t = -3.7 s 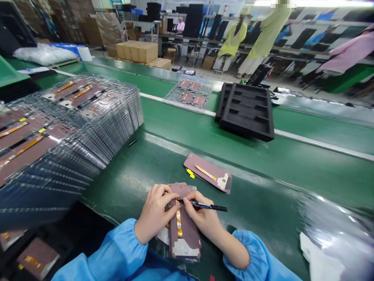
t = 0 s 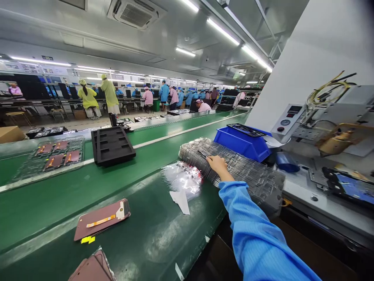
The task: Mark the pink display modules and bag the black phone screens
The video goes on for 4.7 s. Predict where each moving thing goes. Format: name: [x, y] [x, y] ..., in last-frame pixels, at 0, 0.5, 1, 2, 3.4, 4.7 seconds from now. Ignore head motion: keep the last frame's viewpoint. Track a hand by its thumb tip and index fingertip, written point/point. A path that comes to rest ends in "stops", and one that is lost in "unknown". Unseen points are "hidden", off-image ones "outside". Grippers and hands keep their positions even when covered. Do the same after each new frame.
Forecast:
stack of pink-backed phone screens: [93, 269] [93, 269] [93, 269] outside outside outside
right hand: [208, 159]/[210, 157] [198, 166]/[198, 166] [176, 189]/[173, 188] outside outside outside

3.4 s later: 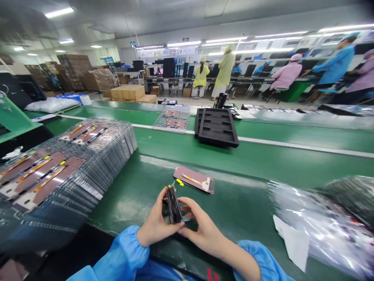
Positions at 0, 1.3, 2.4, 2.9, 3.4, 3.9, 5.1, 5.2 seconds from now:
stack of pink-backed phone screens: [173, 205] [176, 203] [172, 217] [166, 219] [171, 221] [168, 226] [188, 226] [188, 226]
black phone screen with film: hidden hidden [175, 216] [167, 217] [175, 220] [173, 225] [188, 225] [188, 224]
left hand: [181, 223]/[171, 189] [184, 224]/[173, 190] [165, 207]/[184, 201] [149, 202]/[178, 202] [164, 205]/[188, 209] [162, 209]/[187, 214] [183, 240]/[181, 212] [183, 240]/[181, 212]
right hand: [181, 230]/[177, 201] [178, 228]/[174, 182] unknown

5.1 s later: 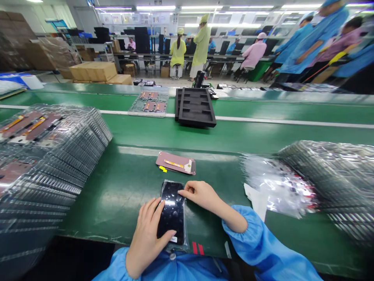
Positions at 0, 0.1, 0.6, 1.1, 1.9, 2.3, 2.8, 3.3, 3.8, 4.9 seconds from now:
black phone screen with film: [172, 212] [172, 212] [178, 208] [178, 196] [168, 196] [169, 197] [186, 203] [185, 207] [159, 196] [120, 191]
black phone screen in wrinkled plastic: hidden hidden [165, 195] [165, 195] [165, 195] [165, 195] [165, 195] [165, 195] [165, 195] [172, 211]
left hand: [168, 228]/[165, 202] [168, 228]/[164, 202] [165, 219]/[157, 196] [176, 213]/[176, 204] [167, 222]/[171, 208] [168, 223]/[172, 212] [177, 209]/[181, 204] [173, 211]/[182, 212] [149, 204]/[151, 195] [172, 221]/[178, 212]
right hand: [180, 190]/[188, 195] [179, 192]/[188, 196] [187, 185]/[195, 192] [181, 192]/[181, 199] [218, 214]/[216, 221] [217, 208]/[214, 218] [174, 180]/[175, 170] [176, 167]/[176, 165] [181, 167]/[180, 164] [181, 179]/[179, 181]

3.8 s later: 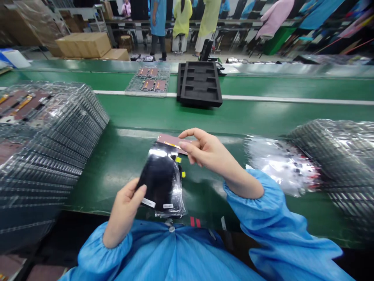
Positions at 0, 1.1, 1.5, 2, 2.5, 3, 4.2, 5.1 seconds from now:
black phone screen with film: [157, 176] [116, 172] [116, 172] [116, 172] [116, 172] [116, 172] hidden hidden
black phone screen in wrinkled plastic: [174, 195] [171, 189] [157, 181] [162, 185] [166, 192] [167, 192] [125, 176] [117, 169]
left hand: [146, 184]/[149, 175] [169, 199]/[176, 191] [160, 191]/[163, 187] [162, 200]/[167, 193] [166, 207]/[171, 201] [167, 209]/[174, 200] [124, 175]/[127, 168] [155, 186]/[154, 178]
right hand: [178, 145]/[178, 143] [179, 159]/[177, 161] [179, 252]/[179, 254] [213, 213]/[208, 221] [214, 202]/[209, 208] [213, 200]/[208, 205] [177, 162]/[175, 160] [179, 164]/[183, 168]

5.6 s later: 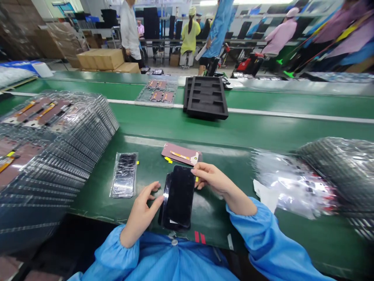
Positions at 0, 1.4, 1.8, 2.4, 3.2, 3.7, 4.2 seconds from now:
black phone screen with film: [180, 196] [169, 180] [164, 182] [168, 186] [193, 196] [167, 179] [127, 173]
left hand: [162, 196]/[160, 183] [172, 198]/[169, 203] [166, 206]/[165, 207] [170, 215]/[169, 213] [176, 203]/[178, 216] [162, 193]/[161, 183] [126, 183]/[124, 173]
right hand: [189, 170]/[196, 175] [168, 243]/[170, 244] [226, 212]/[227, 220] [227, 201]/[227, 208] [175, 157]/[182, 162] [190, 149]/[190, 153] [183, 178]/[192, 181]

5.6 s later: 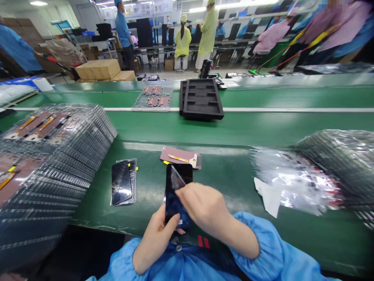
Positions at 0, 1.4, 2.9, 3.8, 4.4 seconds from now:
black phone screen with film: [178, 195] [175, 200] [156, 181] [133, 177] [121, 181]
left hand: [182, 212]/[183, 208] [172, 222]/[174, 196] [155, 193]/[158, 188] [131, 189]/[132, 180] [117, 187]/[112, 177]
right hand: [182, 196]/[182, 201] [215, 205]/[218, 212] [181, 188]/[183, 197] [219, 171]/[230, 189] [180, 183]/[191, 185]

